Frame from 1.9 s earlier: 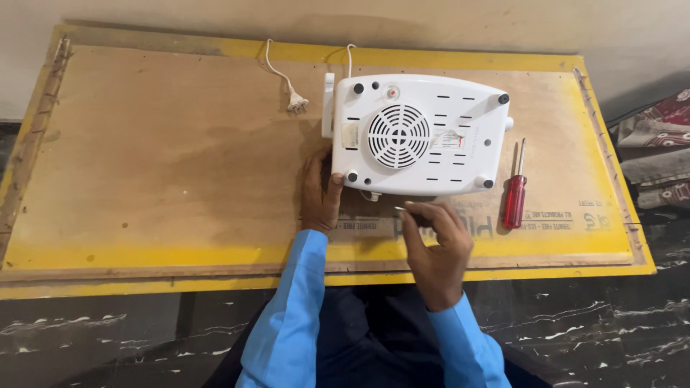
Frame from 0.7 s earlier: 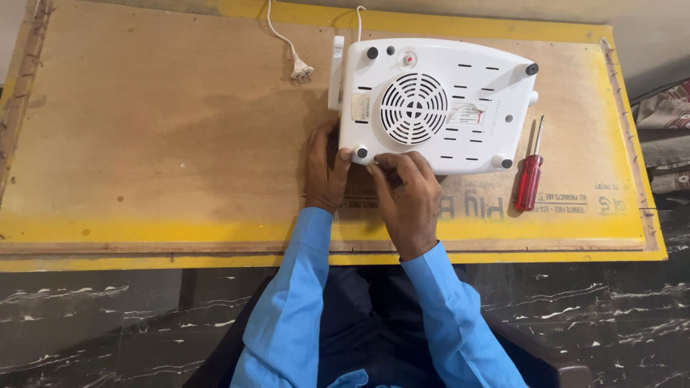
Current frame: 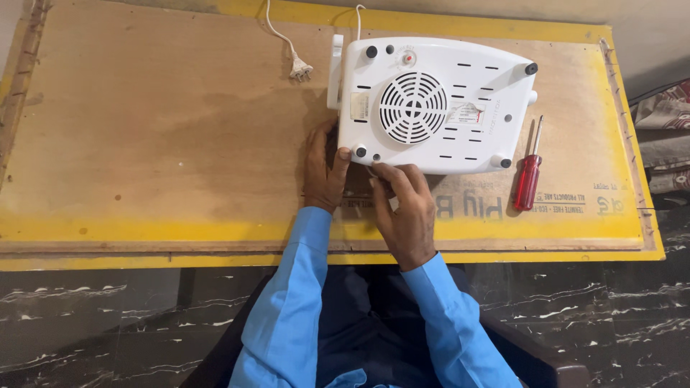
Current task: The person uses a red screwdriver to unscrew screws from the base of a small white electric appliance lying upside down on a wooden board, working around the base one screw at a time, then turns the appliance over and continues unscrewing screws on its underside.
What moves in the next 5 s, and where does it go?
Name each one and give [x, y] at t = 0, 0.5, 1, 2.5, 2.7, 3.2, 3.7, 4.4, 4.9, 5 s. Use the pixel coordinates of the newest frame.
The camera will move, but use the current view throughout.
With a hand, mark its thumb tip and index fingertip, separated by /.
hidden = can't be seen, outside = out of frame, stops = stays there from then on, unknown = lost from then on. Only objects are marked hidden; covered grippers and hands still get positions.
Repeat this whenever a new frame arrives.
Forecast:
red-handled screwdriver: [528, 172] [528, 172] [529, 171] [451, 189] [440, 185] [404, 177] [394, 167] [389, 158] stops
right hand: [375, 183]/[376, 165] [419, 200]/[419, 188] [517, 189]/[553, 182] [462, 205]/[503, 179] [449, 201]/[484, 177] [412, 197]/[428, 172] [401, 193]/[418, 174] [426, 197]/[403, 164] [419, 203]/[396, 161] [424, 204]/[400, 161]

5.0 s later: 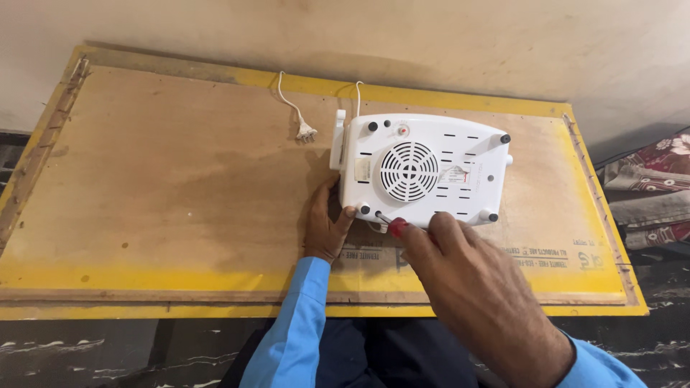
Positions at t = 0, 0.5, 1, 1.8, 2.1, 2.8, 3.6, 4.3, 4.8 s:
right hand: [427, 266]/[404, 226] [403, 260]/[405, 226] [406, 257]/[425, 237] [395, 254]/[416, 240] [434, 259]/[435, 244] [397, 250]/[417, 235] [418, 244]/[421, 218] [420, 254]/[447, 237] [420, 239]/[429, 223]

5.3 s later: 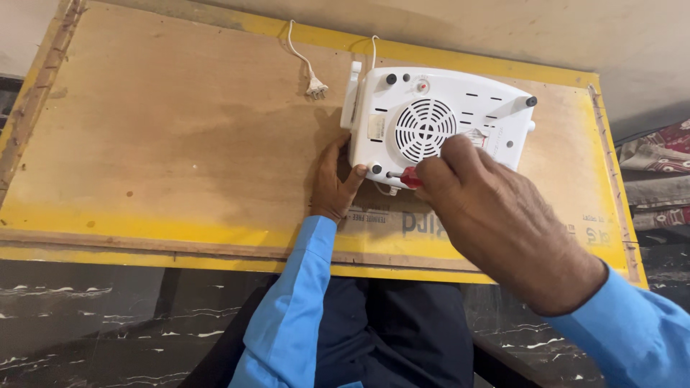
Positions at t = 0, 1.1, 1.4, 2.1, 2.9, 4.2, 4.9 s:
right hand: [430, 192]/[432, 170] [423, 192]/[459, 180] [426, 198]/[447, 181] [420, 184]/[456, 164] [423, 193]/[461, 179] [426, 199]/[441, 182] [420, 209]/[457, 191]

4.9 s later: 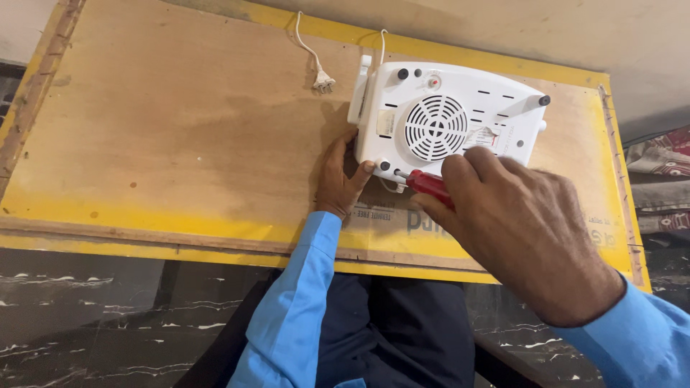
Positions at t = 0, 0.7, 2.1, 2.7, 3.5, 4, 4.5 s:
right hand: [430, 209]/[467, 193] [430, 211]/[434, 182] [439, 214]/[461, 205] [424, 217]/[451, 197] [442, 202]/[462, 185] [432, 209]/[465, 196] [439, 222]/[469, 208]

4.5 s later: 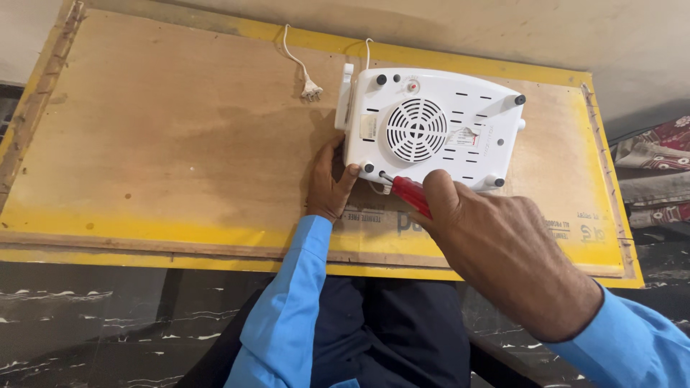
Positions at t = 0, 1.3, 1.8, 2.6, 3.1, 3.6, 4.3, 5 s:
red-handled screwdriver: [410, 192] [413, 191] [422, 188] [602, 149] [506, 185] [499, 191] hidden hidden
left hand: [360, 165]/[343, 135] [359, 166]/[344, 137] [359, 166]/[344, 137] [358, 166]/[343, 136] [354, 169]/[341, 138] [353, 163]/[343, 139] [381, 153]/[355, 118] [375, 154]/[347, 116]
right hand: [418, 217]/[446, 203] [428, 210]/[444, 195] [418, 204]/[459, 204] [618, 185]/[607, 186] [505, 196]/[516, 191] [521, 190]/[515, 177] [487, 159]/[500, 149] [487, 162]/[504, 150]

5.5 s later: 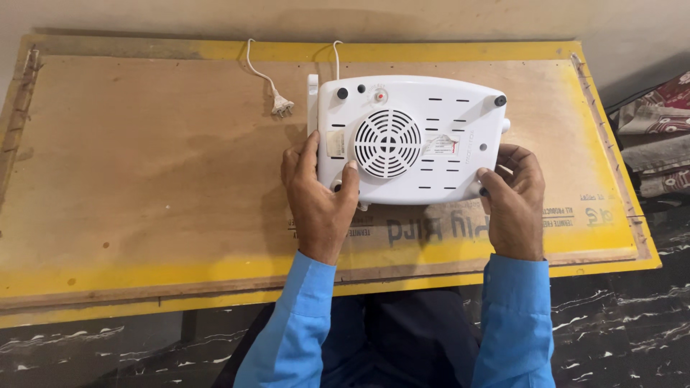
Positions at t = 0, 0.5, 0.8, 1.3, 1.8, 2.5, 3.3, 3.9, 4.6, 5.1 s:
red-handled screwdriver: hidden hidden hidden [496, 186] [505, 172] [530, 112] [409, 88] [368, 86] [371, 86] [367, 90]
left hand: [351, 166]/[318, 135] [344, 161]/[319, 135] [339, 151]/[317, 127] [359, 110]/[341, 74] [355, 115]/[332, 85] [356, 114]/[333, 82] [358, 113]/[335, 82] [357, 114]/[335, 81] stops
right hand: [482, 171]/[492, 148] [479, 166]/[491, 146] [478, 164]/[490, 145] [481, 195]/[508, 180] [511, 187]/[515, 182] [591, 140]/[616, 122] [434, 103]/[446, 73] [365, 103]/[398, 86] [366, 99]/[407, 80] [361, 101]/[397, 80]

